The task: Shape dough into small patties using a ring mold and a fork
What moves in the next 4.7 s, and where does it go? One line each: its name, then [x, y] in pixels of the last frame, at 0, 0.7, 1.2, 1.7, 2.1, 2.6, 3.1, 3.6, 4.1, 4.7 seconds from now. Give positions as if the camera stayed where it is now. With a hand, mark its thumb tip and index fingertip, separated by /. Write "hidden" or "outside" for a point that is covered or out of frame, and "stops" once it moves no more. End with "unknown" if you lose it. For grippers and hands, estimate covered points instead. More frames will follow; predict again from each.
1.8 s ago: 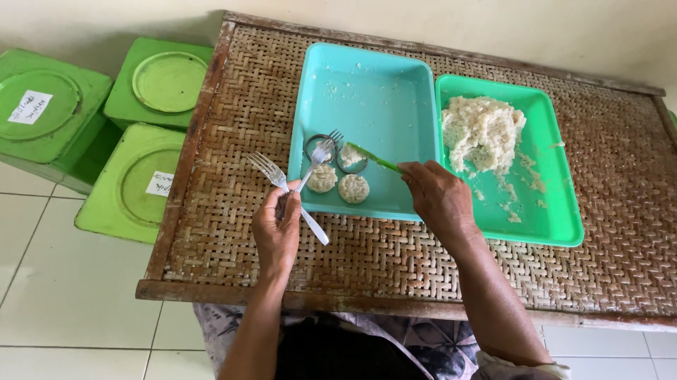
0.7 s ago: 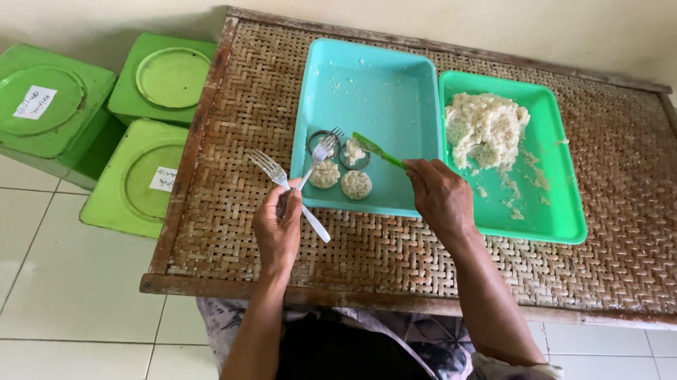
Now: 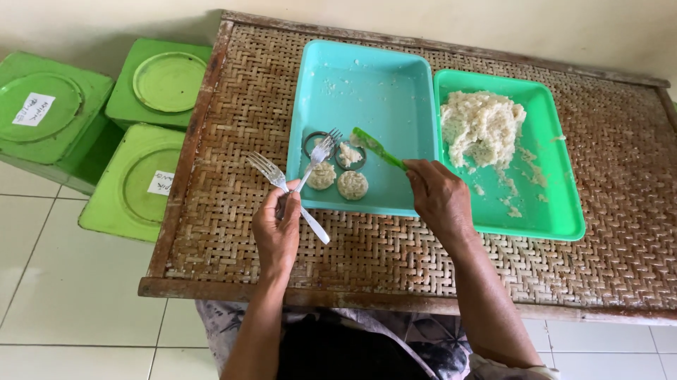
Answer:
green plastic spatula: [389, 157] [388, 165] [496, 151] [502, 170] stops
metal fork: [309, 172] [310, 175] [305, 170] [333, 147] [345, 131] [339, 143] [331, 148] [331, 156] stops
metal fork: [291, 194] [292, 199] [287, 195] [314, 175] [345, 151] [434, 124] [409, 134] [398, 141] stops
left hand: [295, 196]/[296, 185] [296, 197]/[297, 186] [291, 195]/[294, 184] [321, 176]/[323, 165] [339, 157]/[338, 148] [331, 157]/[332, 145] [322, 161]/[323, 148] [326, 169]/[324, 159] stops
right hand: [410, 171]/[404, 167] [407, 177]/[401, 173] [520, 175]/[509, 167] [404, 195]/[389, 181] [389, 161]/[385, 160] [450, 125]/[451, 123] [422, 136]/[415, 134] [413, 143]/[405, 143] stops

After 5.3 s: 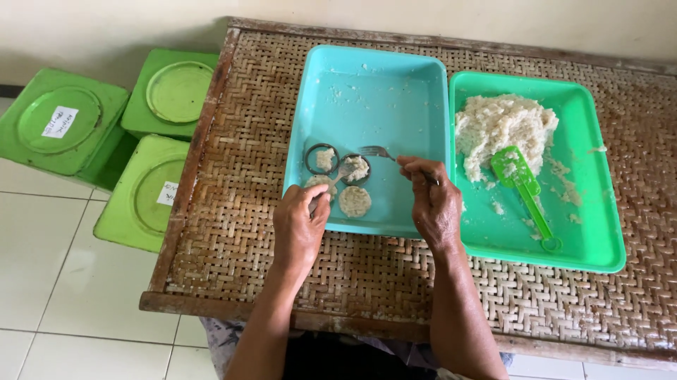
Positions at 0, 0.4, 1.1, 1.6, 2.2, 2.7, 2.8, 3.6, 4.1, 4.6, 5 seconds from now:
metal fork: [332, 183] [331, 180] [316, 179] [321, 180] [329, 189] [326, 189] [323, 194] stops
metal fork: [402, 163] [392, 166] [387, 165] [388, 163] [398, 169] [394, 172] [394, 175] [385, 173] [381, 176] [390, 178] [404, 176]
left hand: [324, 195]/[323, 183] [324, 191]/[323, 180] [308, 194]/[307, 181] [317, 194]/[316, 182] [323, 199]/[322, 189] [318, 203]/[318, 193] [317, 204]/[317, 193] [311, 203]/[310, 193] [315, 204]/[313, 193] [312, 205]/[312, 193] [317, 208]/[316, 196]
right hand: [416, 168]/[407, 168] [409, 170]/[400, 171] [401, 169]/[391, 171] [404, 169]/[394, 170] [419, 171]/[409, 173] [412, 175]/[403, 177] [412, 176]/[403, 178] [400, 176]/[392, 176] [396, 176]/[389, 178] [409, 178]/[399, 178] [423, 173]/[411, 175]

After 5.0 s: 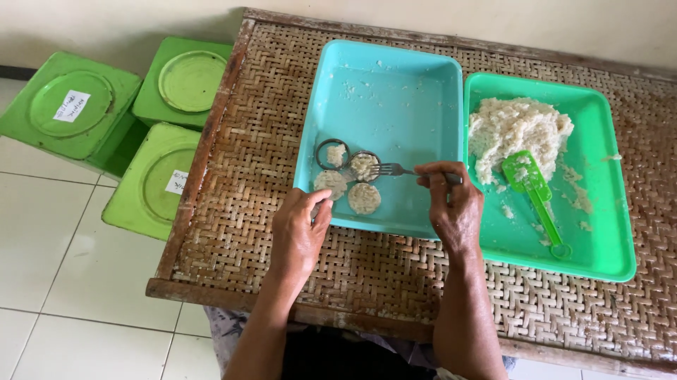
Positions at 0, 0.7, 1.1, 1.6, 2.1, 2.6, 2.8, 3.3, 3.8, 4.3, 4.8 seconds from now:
metal fork: [333, 188] [337, 189] [331, 189] [328, 183] [321, 179] [326, 178] [325, 176] [313, 167] [299, 168] [301, 174] [307, 171]
metal fork: [417, 173] [411, 170] [410, 174] [403, 178] [396, 179] [395, 174] [397, 175] [404, 171] [375, 158] [351, 153] [361, 154]
left hand: [327, 202]/[327, 190] [330, 201]/[330, 189] [322, 202]/[322, 191] [318, 194]/[319, 186] [312, 189]/[314, 184] [317, 189]/[318, 184] [317, 188]/[319, 183] [304, 180]/[306, 171] [293, 182]/[291, 176] [296, 184]/[293, 181] [299, 182]/[297, 179]
right hand: [436, 171]/[424, 172] [429, 174]/[419, 175] [431, 176]/[420, 178] [425, 179]/[415, 181] [419, 179]/[409, 181] [418, 174]/[408, 176] [423, 173]/[411, 176] [429, 165]/[418, 169] [396, 160]/[387, 160] [370, 157]/[360, 156] [380, 160]/[370, 160]

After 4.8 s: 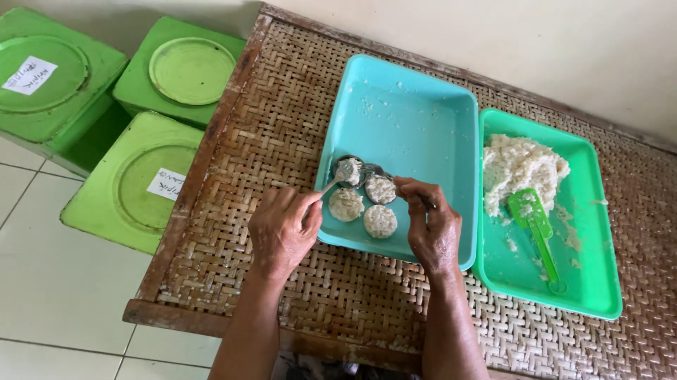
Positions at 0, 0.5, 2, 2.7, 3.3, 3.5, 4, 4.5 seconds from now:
metal fork: [326, 189] [327, 188] [323, 190] [316, 188] [311, 182] [313, 184] [324, 192] [316, 186]
left hand: [315, 200]/[315, 197] [319, 198]/[317, 195] [313, 200]/[315, 196] [303, 198]/[303, 195] [300, 196]/[300, 189] [303, 197]/[304, 192] [313, 203]/[313, 200] [307, 198]/[307, 195]

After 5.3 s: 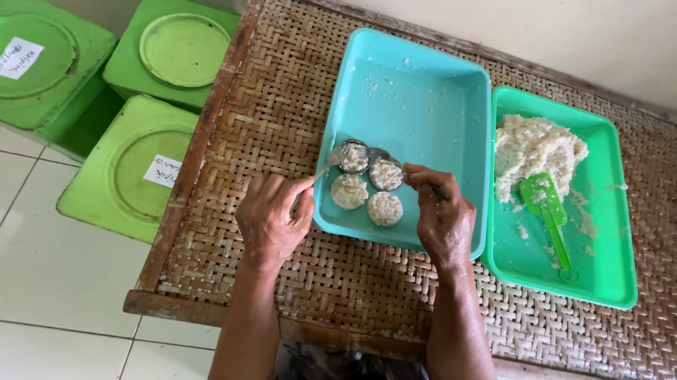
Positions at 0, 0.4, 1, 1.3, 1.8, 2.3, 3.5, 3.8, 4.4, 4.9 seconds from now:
metal fork: [316, 176] [316, 176] [314, 173] [316, 174] [321, 179] [326, 183] [371, 238] [364, 238] [318, 219] [328, 185]
metal fork: [406, 170] [397, 164] [392, 169] [395, 172] [408, 178] [450, 170] [586, 235] [573, 229] [559, 218] [401, 167]
left hand: [307, 188]/[309, 184] [306, 189]/[308, 183] [304, 188]/[306, 180] [304, 188]/[307, 180] [310, 191]/[313, 185] [313, 195]/[317, 191] [354, 254]/[361, 248] [346, 256]/[352, 248] [307, 233]/[312, 229] [317, 192]/[317, 188]
right hand: [424, 178]/[414, 179] [417, 178]/[407, 179] [413, 181]/[401, 182] [413, 182]/[402, 183] [430, 180]/[418, 182] [480, 180]/[473, 170] [614, 238]/[605, 237] [597, 235]/[593, 232] [607, 234]/[600, 233] [417, 167]/[408, 163]

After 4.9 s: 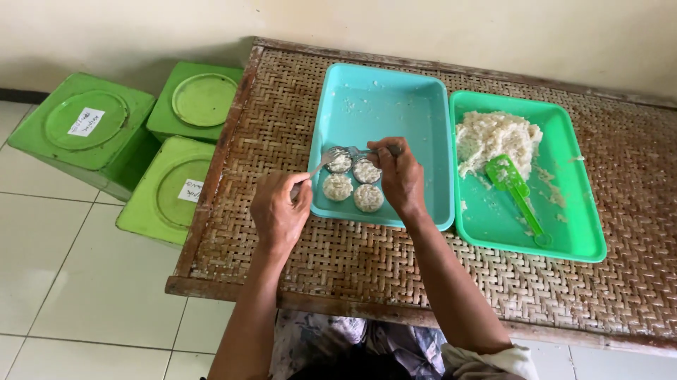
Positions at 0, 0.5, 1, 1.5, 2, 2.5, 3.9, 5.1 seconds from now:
right hand: [384, 150]/[376, 148] [394, 152]/[386, 148] [400, 148]/[389, 151] [396, 141]/[386, 143] [387, 141]/[380, 144] [399, 154]/[389, 157] [401, 148]/[392, 151] [395, 145]/[386, 150]

